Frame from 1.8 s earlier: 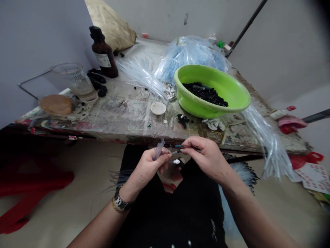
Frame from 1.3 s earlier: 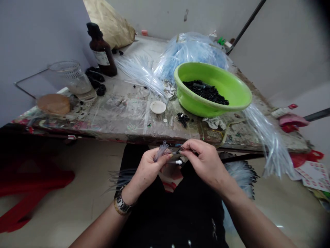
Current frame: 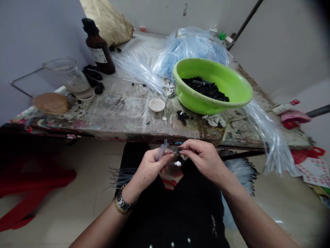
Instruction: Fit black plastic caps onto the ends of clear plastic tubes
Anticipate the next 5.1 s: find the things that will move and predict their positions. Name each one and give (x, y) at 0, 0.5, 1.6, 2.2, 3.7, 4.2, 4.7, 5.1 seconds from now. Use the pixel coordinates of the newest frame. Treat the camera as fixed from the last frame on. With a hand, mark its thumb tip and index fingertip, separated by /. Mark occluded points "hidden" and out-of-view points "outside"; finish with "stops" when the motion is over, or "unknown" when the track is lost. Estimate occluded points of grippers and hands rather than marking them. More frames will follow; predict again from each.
bundle of clear plastic tubes: (159, 154) (160, 154) (163, 154) (160, 152) (153, 148) (150, 146) (145, 144) (144, 145)
small black plastic cap: hidden hidden hidden hidden (179, 112) (174, 108) (170, 103) (166, 102)
left hand: (173, 155)/(173, 158) (174, 155)/(173, 159) (178, 157)/(175, 162) (174, 156)/(171, 157) (165, 148)/(164, 152) (163, 145)/(163, 149) (158, 143)/(158, 147) (157, 143)/(157, 147)
right hand: (181, 151)/(182, 156) (181, 152)/(181, 158) (178, 147)/(174, 150) (179, 148)/(180, 152) (182, 113)/(179, 113) (176, 110)/(174, 109) (171, 106)/(171, 103) (167, 103)/(166, 103)

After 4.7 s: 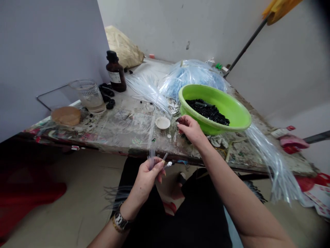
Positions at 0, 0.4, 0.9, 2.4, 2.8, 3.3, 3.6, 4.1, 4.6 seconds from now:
bundle of clear plastic tubes: (152, 162) (151, 163) (150, 162) (153, 165) (156, 166) (158, 169) (160, 169) (162, 170) (163, 171)
small black plastic cap: (177, 123) (173, 121) (168, 121) (175, 152) (177, 155) (180, 158) (181, 160) stops
left hand: (165, 162)/(164, 166) (164, 161)/(163, 165) (163, 161)/(162, 166) (166, 165)/(165, 166) (168, 168)/(167, 170) (170, 169)/(170, 172) (171, 169)/(171, 171) (173, 171)/(173, 174) (175, 171)/(175, 174)
right hand: (178, 126)/(178, 123) (174, 122)/(173, 122) (169, 121)/(167, 122) (177, 153)/(178, 157) (179, 157)/(180, 161) (182, 160)/(183, 165) (183, 163)/(185, 168) (183, 166)/(186, 172) (183, 166)/(185, 167)

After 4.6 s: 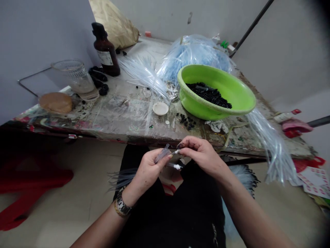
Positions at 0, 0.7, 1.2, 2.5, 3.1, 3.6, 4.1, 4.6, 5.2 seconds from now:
bundle of clear plastic tubes: (160, 156) (157, 153) (160, 156) (163, 158) (157, 154) (156, 152) (153, 150) (150, 148) (148, 149)
small black plastic cap: (179, 146) (179, 146) (178, 150) (173, 150) hidden hidden hidden hidden hidden
small black plastic cap: hidden hidden hidden hidden hidden (189, 125) (187, 123) (173, 110) (165, 106)
left hand: (172, 156)/(172, 159) (168, 153)/(167, 159) (171, 157)/(171, 161) (175, 161)/(173, 165) (170, 157)/(168, 159) (167, 153)/(164, 154) (165, 150)/(162, 152) (162, 149)/(160, 151) (160, 148)/(158, 151)
right hand: (180, 150)/(182, 151) (180, 150)/(180, 148) (180, 152)/(180, 157) (174, 153)/(174, 158) (178, 150)/(176, 154) (191, 127)/(189, 127) (190, 125)/(187, 126) (174, 113)/(172, 113) (166, 106)/(165, 108)

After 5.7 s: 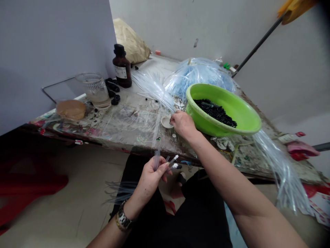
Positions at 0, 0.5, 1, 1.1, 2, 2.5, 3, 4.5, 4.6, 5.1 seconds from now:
bundle of clear plastic tubes: (156, 163) (154, 161) (154, 161) (156, 162) (162, 168) (167, 170) (168, 172) (167, 169) stops
small black plastic cap: (171, 122) (173, 116) (177, 138) (179, 147) (181, 158) (184, 162) (184, 164) (187, 165) stops
left hand: (168, 163)/(165, 166) (166, 162)/(165, 165) (167, 162)/(165, 165) (168, 164)/(166, 166) (175, 170)/(172, 171) (177, 173)/(175, 175) (178, 174)/(178, 176) stops
right hand: (172, 122)/(171, 123) (175, 116)/(174, 119) (179, 138)/(182, 141) (180, 147)/(184, 151) (183, 159)/(186, 166) (186, 163)/(189, 171) (187, 165)/(191, 173) (190, 168)/(192, 175) stops

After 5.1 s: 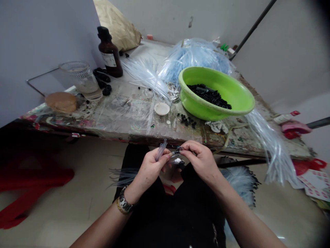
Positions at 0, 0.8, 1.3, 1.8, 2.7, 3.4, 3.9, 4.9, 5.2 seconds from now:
bundle of clear plastic tubes: (159, 153) (162, 154) (160, 153) (163, 157) (163, 156) (161, 151) (164, 150) (173, 155) (174, 153)
small black plastic cap: (179, 148) (179, 150) (181, 147) (179, 154) (178, 155) hidden hidden hidden hidden
left hand: (172, 155)/(171, 158) (173, 156)/(172, 161) (172, 155)/(171, 159) (173, 159)/(172, 163) (174, 158)/(172, 162) (174, 153)/(172, 156) (180, 155)/(177, 155) (185, 164)/(179, 172) (186, 159)/(182, 161)
right hand: (182, 151)/(182, 156) (182, 152)/(183, 158) (185, 150)/(181, 148) (182, 155)/(181, 159) (180, 156)/(181, 162) (175, 164)/(177, 146) (183, 154)/(185, 153) (189, 153)/(189, 141) (189, 152)/(187, 146)

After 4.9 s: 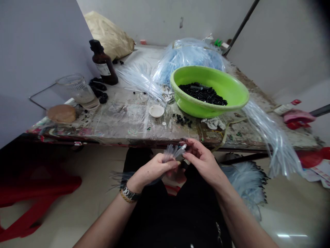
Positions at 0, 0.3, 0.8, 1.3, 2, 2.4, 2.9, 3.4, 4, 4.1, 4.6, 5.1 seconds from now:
bundle of clear plastic tubes: (168, 156) (169, 154) (164, 151) (155, 147) (152, 144) (150, 143) (142, 142) (138, 144) stops
small black plastic cap: hidden hidden hidden hidden (189, 123) (188, 125) (181, 120) (165, 110) (161, 110) (160, 110) stops
left hand: (180, 164)/(176, 173) (181, 159)/(178, 162) (177, 159)/(175, 163) (168, 149)/(168, 155) (165, 148)/(165, 150) (164, 145)/(164, 145) (155, 141)/(157, 142) (150, 141)/(153, 143) stops
right hand: (183, 153)/(183, 142) (183, 152)/(181, 146) (179, 152)/(180, 154) (183, 140)/(181, 140) (189, 126)/(190, 126) (190, 128)/(188, 129) (181, 124)/(182, 124) (166, 111)/(165, 113) (162, 110)/(161, 112) (161, 110)/(161, 112) (158, 107)/(156, 109) (160, 111)/(159, 114)

